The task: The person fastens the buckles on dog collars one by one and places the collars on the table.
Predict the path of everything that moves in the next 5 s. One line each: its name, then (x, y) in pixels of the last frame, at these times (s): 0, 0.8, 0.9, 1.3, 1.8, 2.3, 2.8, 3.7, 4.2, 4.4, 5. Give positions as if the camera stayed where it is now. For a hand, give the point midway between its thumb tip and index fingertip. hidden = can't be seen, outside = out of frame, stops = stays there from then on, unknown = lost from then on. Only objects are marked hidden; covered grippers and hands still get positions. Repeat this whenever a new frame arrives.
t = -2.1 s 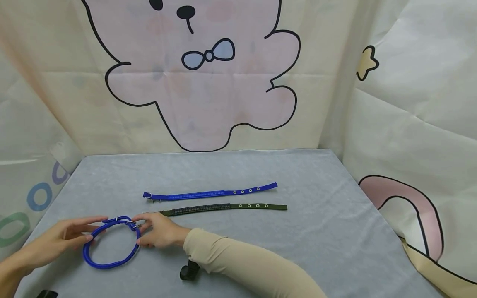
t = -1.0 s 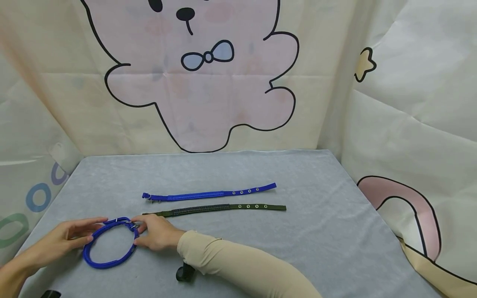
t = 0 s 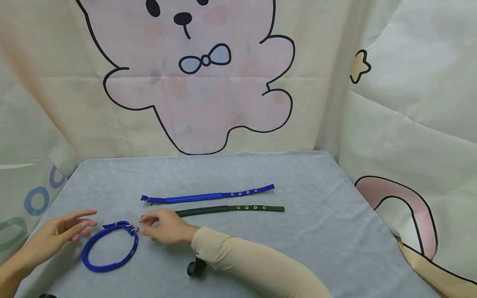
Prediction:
olive green dog collar: (212, 209) (212, 209) (212, 209) (212, 209) (212, 209) (212, 209) (212, 209) (212, 209) (212, 209) (214, 207) (220, 203)
left hand: (96, 219) (114, 210) (117, 210) (139, 206) (175, 195) (175, 192) (168, 195) (165, 205) (160, 216) (155, 220) (154, 222)
right hand: (141, 229) (175, 219) (179, 217) (199, 210) (220, 200) (231, 193) (247, 189) (263, 199) (272, 209) (276, 208) (276, 208)

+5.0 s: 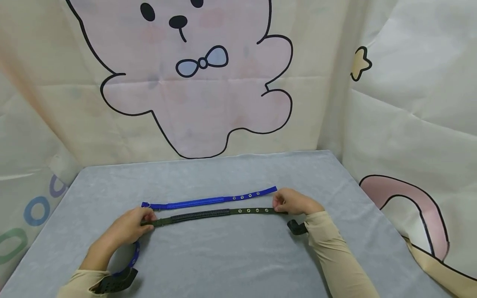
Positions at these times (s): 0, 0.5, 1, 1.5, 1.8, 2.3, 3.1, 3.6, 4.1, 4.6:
olive green dog collar: (214, 213) (218, 211) (213, 207) (213, 209) (214, 209) (215, 210) (211, 220) (212, 217) (211, 226) (205, 227)
left hand: (155, 228) (161, 218) (161, 221) (162, 212) (164, 207) (166, 202) (172, 195) (175, 197) (178, 194) (182, 198)
right hand: (278, 210) (279, 200) (269, 190) (264, 189) (259, 189) (253, 189) (244, 195) (239, 197) (235, 200) (236, 201)

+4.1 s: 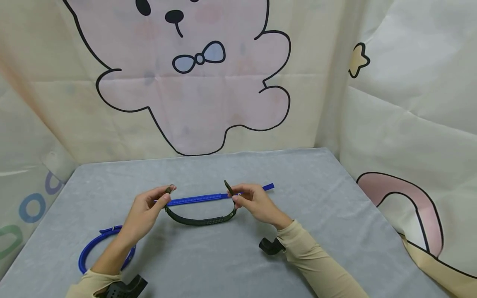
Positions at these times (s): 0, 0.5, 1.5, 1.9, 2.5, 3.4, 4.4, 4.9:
olive green dog collar: (201, 222) (202, 222) (202, 222) (202, 222) (201, 223) (196, 233) (200, 233) (201, 228)
left hand: (174, 192) (178, 195) (184, 197) (185, 198) (193, 204) (190, 204) (206, 216) (212, 227)
right hand: (232, 197) (233, 198) (229, 206) (228, 206) (221, 210) (215, 217) (208, 218) (208, 225)

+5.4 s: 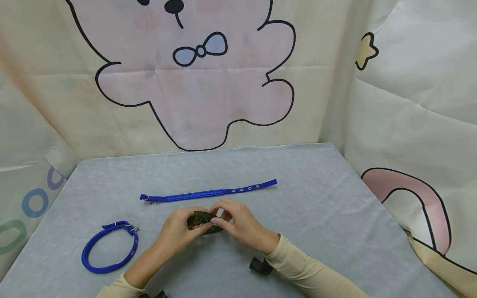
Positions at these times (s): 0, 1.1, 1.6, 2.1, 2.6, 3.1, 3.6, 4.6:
olive green dog collar: (204, 225) (201, 231) (199, 240) stops
left hand: (215, 221) (209, 209) (208, 209) (204, 209) (205, 210) (205, 209) (204, 210) (210, 217)
right hand: (212, 219) (218, 206) (224, 199) (217, 208) (217, 212) (215, 211) (216, 211) (213, 217)

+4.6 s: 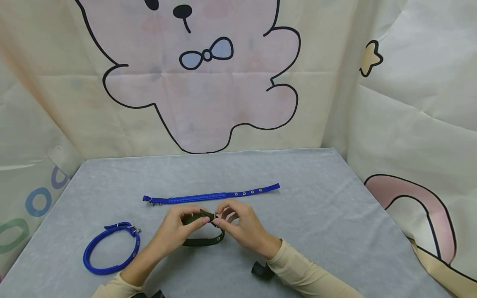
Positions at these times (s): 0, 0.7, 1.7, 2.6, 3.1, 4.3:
right hand: (216, 219) (213, 221) (214, 220) (217, 215) (224, 205) (225, 203)

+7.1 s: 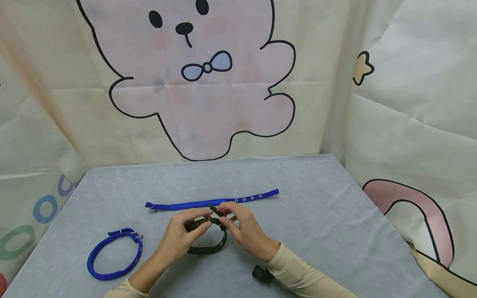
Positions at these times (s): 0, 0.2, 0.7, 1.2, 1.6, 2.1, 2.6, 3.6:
olive green dog collar: (205, 250) (204, 249) (202, 247) (202, 247) (202, 246) (203, 248) (202, 248) (198, 257)
left hand: (215, 219) (214, 219) (211, 218) (211, 218) (212, 218) (212, 218) (213, 218) (191, 219)
right hand: (220, 216) (218, 216) (218, 219) (218, 219) (218, 218) (217, 221) (215, 225) (216, 220)

